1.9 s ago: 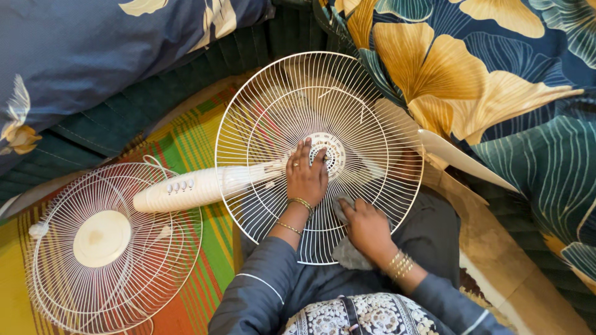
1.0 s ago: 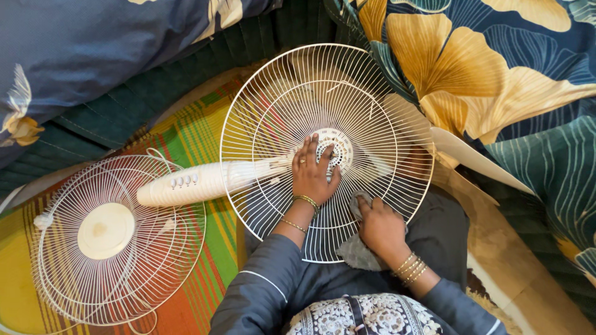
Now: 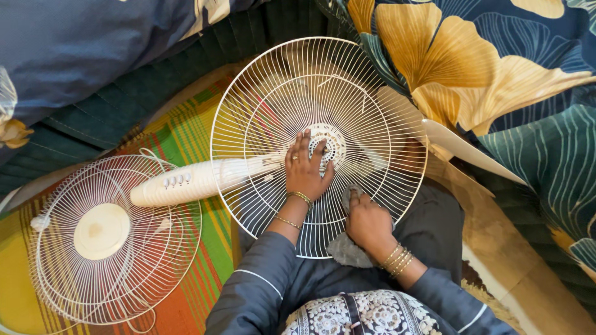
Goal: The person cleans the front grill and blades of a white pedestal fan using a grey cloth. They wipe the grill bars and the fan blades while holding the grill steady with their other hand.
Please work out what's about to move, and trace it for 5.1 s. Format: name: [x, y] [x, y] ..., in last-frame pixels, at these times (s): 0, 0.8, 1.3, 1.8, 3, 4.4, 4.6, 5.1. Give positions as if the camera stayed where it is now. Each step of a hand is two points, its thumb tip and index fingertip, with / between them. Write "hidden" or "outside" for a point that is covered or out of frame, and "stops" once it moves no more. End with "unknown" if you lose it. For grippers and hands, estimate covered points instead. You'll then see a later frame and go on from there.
grey cloth: [350, 242] [349, 238] [357, 248] [370, 252] [344, 232] [339, 234] [337, 231] [341, 230]
right hand: [353, 213]/[355, 191] [345, 211]/[351, 181] [355, 222]/[368, 206] [368, 217]/[375, 197] [349, 202]/[359, 179] [342, 200]/[352, 179] [334, 200]/[345, 172] [336, 199]/[344, 172]

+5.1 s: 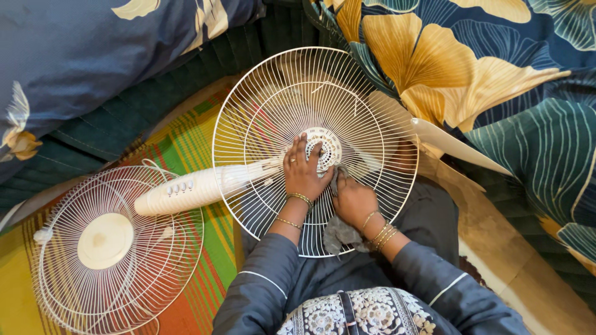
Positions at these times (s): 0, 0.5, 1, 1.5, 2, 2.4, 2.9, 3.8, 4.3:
right hand: [336, 198]/[342, 172] [341, 204]/[353, 179] [343, 188]/[349, 164] [337, 183]/[341, 173] [352, 197]/[367, 179] [356, 196]/[370, 188] [340, 189]/[353, 173] [345, 187]/[355, 179] [360, 192]/[375, 186]

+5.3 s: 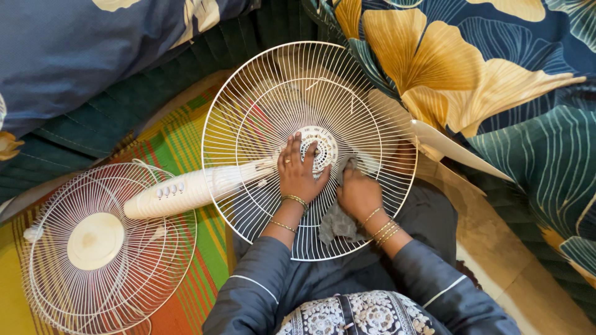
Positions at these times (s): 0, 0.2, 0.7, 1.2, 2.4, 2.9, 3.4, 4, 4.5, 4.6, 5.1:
grey cloth: [339, 217] [336, 215] [337, 214] [344, 209] [355, 194] [351, 199] [345, 203] [340, 194] [337, 178] [339, 177] [346, 167]
left hand: [327, 166]/[313, 140] [326, 167]/[314, 140] [326, 166]/[314, 141] [328, 167]/[314, 142] [327, 166]/[314, 141] [326, 166]/[313, 142] [324, 169]/[310, 142] [322, 179]/[302, 148] stops
right hand: [340, 188]/[351, 167] [335, 186]/[342, 162] [334, 184]/[343, 168] [349, 178]/[361, 170] [355, 165]/[362, 143] [343, 171]/[347, 157] [335, 174]/[341, 157] [332, 164]/[339, 145] [341, 143]/[352, 136] [343, 137]/[356, 131] [345, 124]/[351, 124]

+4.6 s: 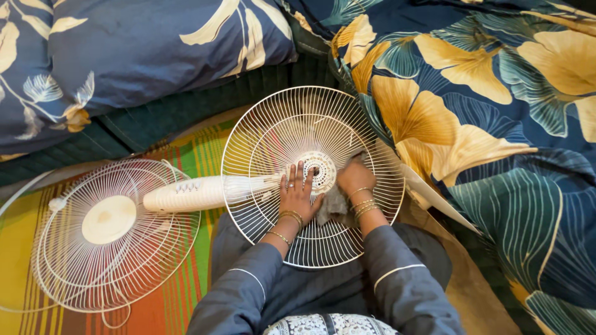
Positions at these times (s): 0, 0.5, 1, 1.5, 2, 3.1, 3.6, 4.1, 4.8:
grey cloth: [335, 202] [343, 193] [342, 184] [345, 187] [345, 189] [355, 178] [344, 194] [341, 211] [340, 211]
right hand: [344, 168]/[356, 166] [348, 156]/[352, 158] [348, 157]/[350, 152] [356, 165]/[365, 145] [352, 166]/[364, 158] [358, 146]/[361, 131] [358, 155]/[356, 143] [337, 172]/[330, 163] [338, 173]/[332, 161]

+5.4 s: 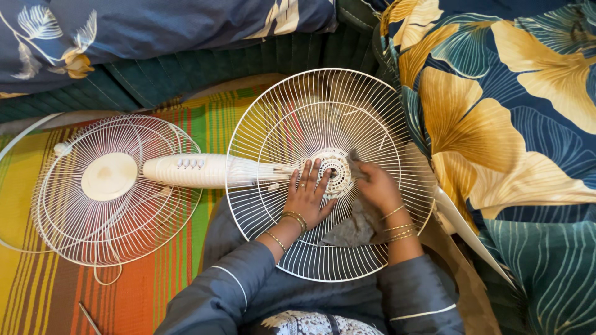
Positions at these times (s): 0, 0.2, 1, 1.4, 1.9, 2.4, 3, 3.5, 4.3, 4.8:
right hand: [362, 178]/[361, 164] [365, 176]/[366, 161] [377, 169]/[385, 155] [368, 171]/[374, 160] [357, 175]/[363, 165] [382, 167]/[393, 165] [372, 173]/[381, 170] [360, 175]/[369, 169] [364, 169]/[371, 161] [353, 169]/[351, 156]

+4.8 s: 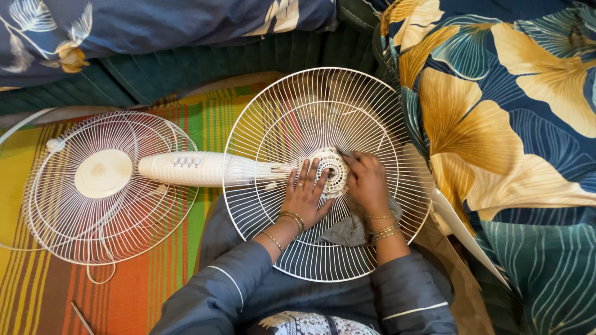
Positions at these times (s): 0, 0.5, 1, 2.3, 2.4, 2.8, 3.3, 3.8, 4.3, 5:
grey cloth: [352, 223] [355, 218] [355, 220] [356, 227] [356, 227] [357, 228] [354, 235] [359, 230] stops
right hand: [352, 169]/[350, 156] [369, 162]/[372, 144] [360, 165]/[363, 148] [362, 191]/[350, 169] [362, 198]/[351, 175] [363, 203]/[352, 187] [354, 208]/[344, 202] [368, 184]/[364, 178] [375, 179]/[363, 161] [373, 189]/[358, 166]

